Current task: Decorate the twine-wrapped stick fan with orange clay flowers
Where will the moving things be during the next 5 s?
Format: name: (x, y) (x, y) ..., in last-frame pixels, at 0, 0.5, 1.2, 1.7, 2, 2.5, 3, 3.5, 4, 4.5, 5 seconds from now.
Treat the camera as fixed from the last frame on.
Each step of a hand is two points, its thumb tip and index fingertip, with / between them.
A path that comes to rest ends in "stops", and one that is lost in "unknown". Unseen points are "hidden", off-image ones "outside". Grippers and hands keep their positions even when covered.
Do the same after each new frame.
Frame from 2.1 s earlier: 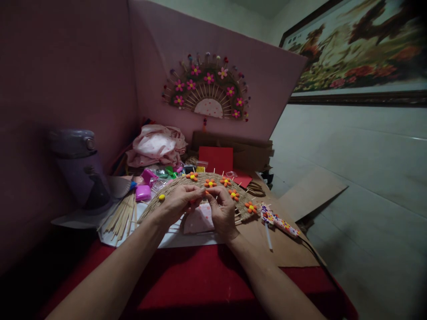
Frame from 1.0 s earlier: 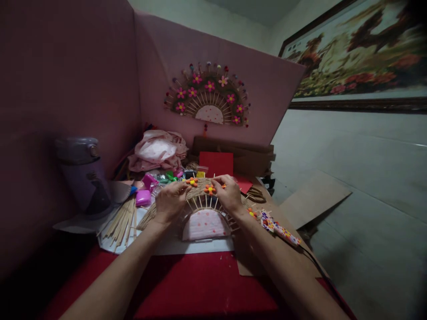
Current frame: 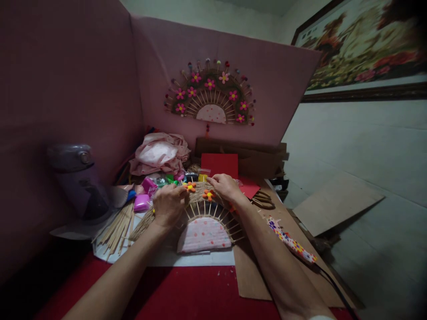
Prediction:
left hand: (186, 193)/(186, 194) (186, 193)/(185, 194) (183, 193)/(184, 193) (184, 200)/(187, 193) (168, 187)/(173, 180) (177, 182)/(184, 177) stops
right hand: (207, 177)/(210, 184) (206, 178)/(209, 184) (207, 180)/(210, 185) (207, 180)/(209, 185) (209, 179)/(211, 182) (193, 206)/(187, 193) (193, 207)/(186, 191) (194, 206)/(188, 191) (190, 204)/(185, 191) (191, 202)/(185, 198) (190, 202)/(183, 196)

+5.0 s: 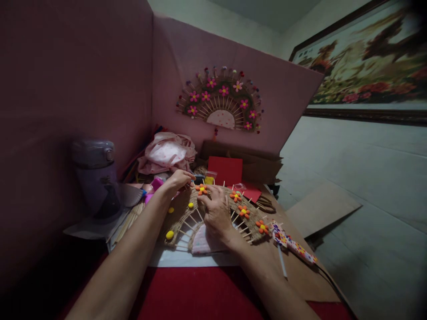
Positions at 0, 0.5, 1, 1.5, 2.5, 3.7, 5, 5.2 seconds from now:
orange clay lump: hidden hidden hidden hidden hidden (226, 228) (218, 222) (217, 222)
left hand: (192, 183)/(198, 179) (192, 183)/(198, 180) (192, 183)/(199, 180) (194, 182)/(199, 177) (216, 190)/(210, 178) (228, 224)/(222, 224) (221, 221)/(213, 216) (221, 219)/(214, 216)
right hand: (204, 203)/(196, 197) (203, 204)/(197, 191) (206, 205)/(200, 194) (212, 202)/(206, 190) (201, 228)/(204, 227) (226, 225)/(223, 226) (218, 222)/(216, 219) (219, 220)/(217, 220)

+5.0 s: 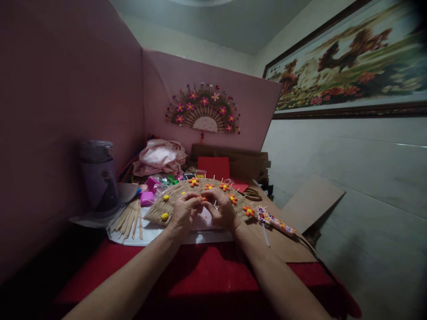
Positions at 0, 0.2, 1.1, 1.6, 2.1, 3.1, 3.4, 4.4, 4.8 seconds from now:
orange clay lump: (203, 201) (202, 201) (197, 205) stops
right hand: (204, 201)/(202, 200) (204, 200)/(203, 201) (206, 194)/(205, 192) (203, 197)/(203, 196) (204, 198)/(202, 196) (203, 197)/(203, 197) stops

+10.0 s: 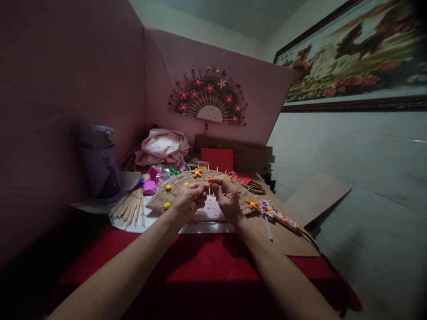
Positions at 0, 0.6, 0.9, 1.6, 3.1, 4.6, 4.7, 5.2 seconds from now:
small orange clay petal: (207, 185) (207, 186) (207, 186) (207, 185) (207, 185) (189, 163) (188, 161) (186, 174)
left hand: (210, 187)/(208, 188) (208, 184)/(207, 187) (208, 184)/(206, 188) (209, 184)/(206, 189) (208, 183)/(205, 189) (193, 162)/(190, 166) (191, 161)/(188, 162) (186, 176)/(186, 174)

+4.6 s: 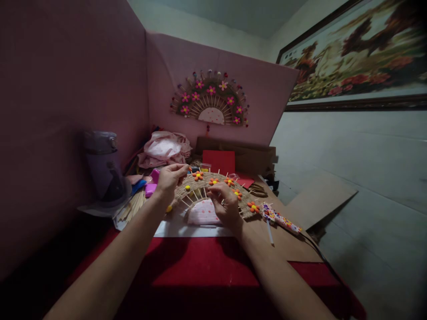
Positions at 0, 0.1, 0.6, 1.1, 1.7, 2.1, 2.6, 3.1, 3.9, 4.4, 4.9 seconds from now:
small orange clay petal: (190, 168) (189, 165) (187, 177) (187, 181) (187, 183) (186, 183) (186, 183) hidden hidden hidden hidden
left hand: (194, 167)/(191, 170) (192, 165)/(190, 166) (187, 180)/(188, 177) (186, 182)/(186, 179) (186, 182)/(186, 182) (181, 178)/(185, 178) (181, 183)/(187, 183) (165, 175)/(168, 172) (179, 177)/(182, 172) stops
right hand: (210, 194)/(208, 192) (211, 194)/(207, 193) (210, 195)/(205, 194) (210, 195)/(205, 194) (210, 195)/(205, 194) (210, 195)/(205, 194) (209, 196)/(204, 195) (194, 193)/(186, 182) (187, 190)/(183, 182) (187, 190)/(183, 183) (187, 194)/(182, 186)

